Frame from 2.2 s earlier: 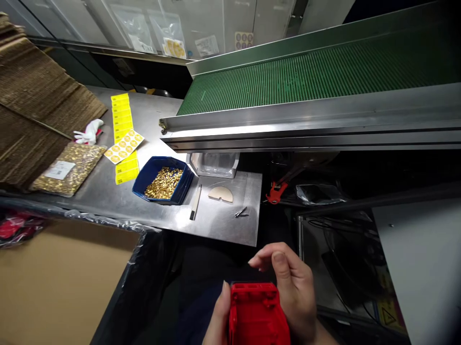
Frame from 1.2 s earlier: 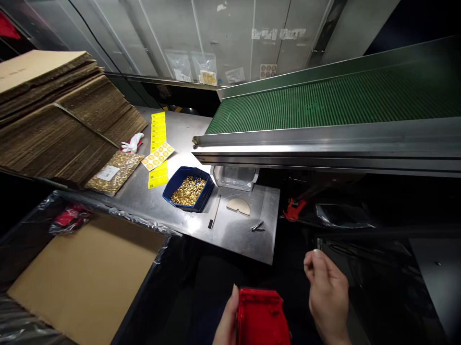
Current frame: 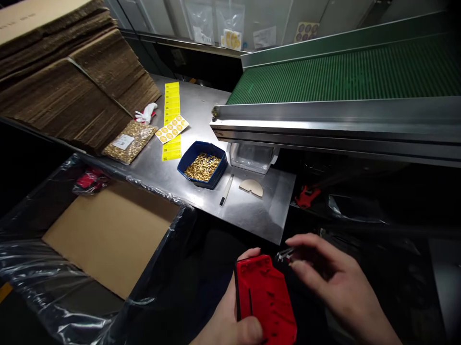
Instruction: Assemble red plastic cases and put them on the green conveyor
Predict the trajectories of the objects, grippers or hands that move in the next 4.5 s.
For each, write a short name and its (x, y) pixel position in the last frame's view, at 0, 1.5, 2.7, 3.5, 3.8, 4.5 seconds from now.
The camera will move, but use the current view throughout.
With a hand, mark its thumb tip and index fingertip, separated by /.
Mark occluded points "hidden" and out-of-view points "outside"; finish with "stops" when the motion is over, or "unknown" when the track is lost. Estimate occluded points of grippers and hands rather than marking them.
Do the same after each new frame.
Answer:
red plastic case with black trim: (265, 301) (283, 321) (274, 315) (252, 268) (250, 258) (265, 252)
metal nail clipper: (286, 255) (276, 274) (277, 216) (272, 204) stops
left hand: (256, 330)/(257, 250) (278, 328)/(273, 260) (258, 294)/(274, 270) (251, 256)/(248, 250) (251, 250)/(247, 242) (260, 275)/(245, 241)
right hand: (291, 259)/(287, 244) (292, 289)/(278, 275) (278, 218)/(281, 217) (279, 222)/(282, 215) (263, 284)/(257, 282) (281, 234)/(268, 236)

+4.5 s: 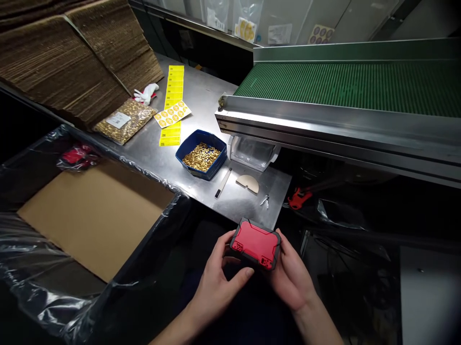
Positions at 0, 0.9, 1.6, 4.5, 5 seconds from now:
red plastic case with black trim: (256, 244) (247, 277) (248, 273) (231, 209) (231, 206)
left hand: (250, 265)/(238, 233) (228, 232)/(252, 238) (225, 230)/(250, 235) (228, 202)/(229, 194) (214, 214)/(217, 208)
right hand: (273, 229)/(260, 229) (285, 254)/(278, 253) (271, 279)/(277, 295) (188, 165)/(193, 160) (189, 165)/(193, 161)

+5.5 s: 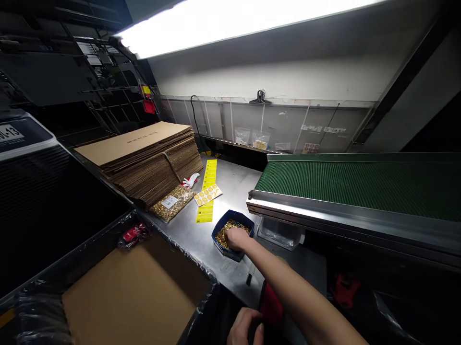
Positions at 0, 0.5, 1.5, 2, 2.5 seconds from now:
small brass inserts: hidden (243, 249) (358, 344) outside outside
right hand: (225, 245)/(228, 240) (239, 249)/(239, 249) (374, 338)/outside outside outside/(357, 342)

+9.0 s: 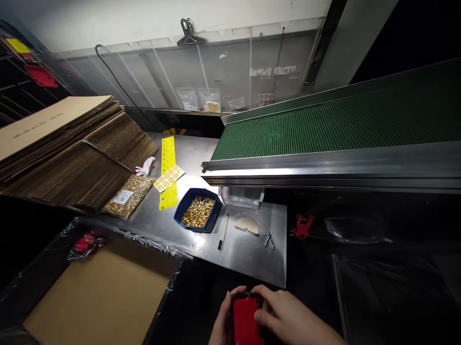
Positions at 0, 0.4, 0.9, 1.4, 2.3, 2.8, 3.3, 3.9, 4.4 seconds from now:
red plastic case with black trim: (246, 319) (239, 332) (237, 341) (247, 333) outside outside outside outside outside
half-round wooden piece: (247, 224) (247, 224) (247, 224) (247, 224) outside outside outside outside outside
left hand: (230, 290)/(246, 288) (221, 298)/(241, 293) (218, 302)/(240, 297) (230, 293)/(248, 292) (246, 307)/(265, 319) (244, 310)/(260, 324) (244, 312)/(260, 328) (242, 315)/(261, 330) (241, 315)/(259, 333)
right hand: (258, 311)/(251, 302) (219, 236)/(227, 237) (229, 234)/(235, 236) (261, 236)/(267, 229) outside outside outside outside outside

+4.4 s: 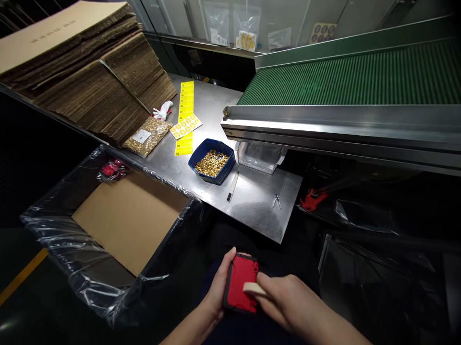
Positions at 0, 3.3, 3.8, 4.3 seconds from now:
red plastic case with black trim: (241, 284) hidden hidden (240, 213)
half-round wooden piece: (254, 288) (248, 176) stops

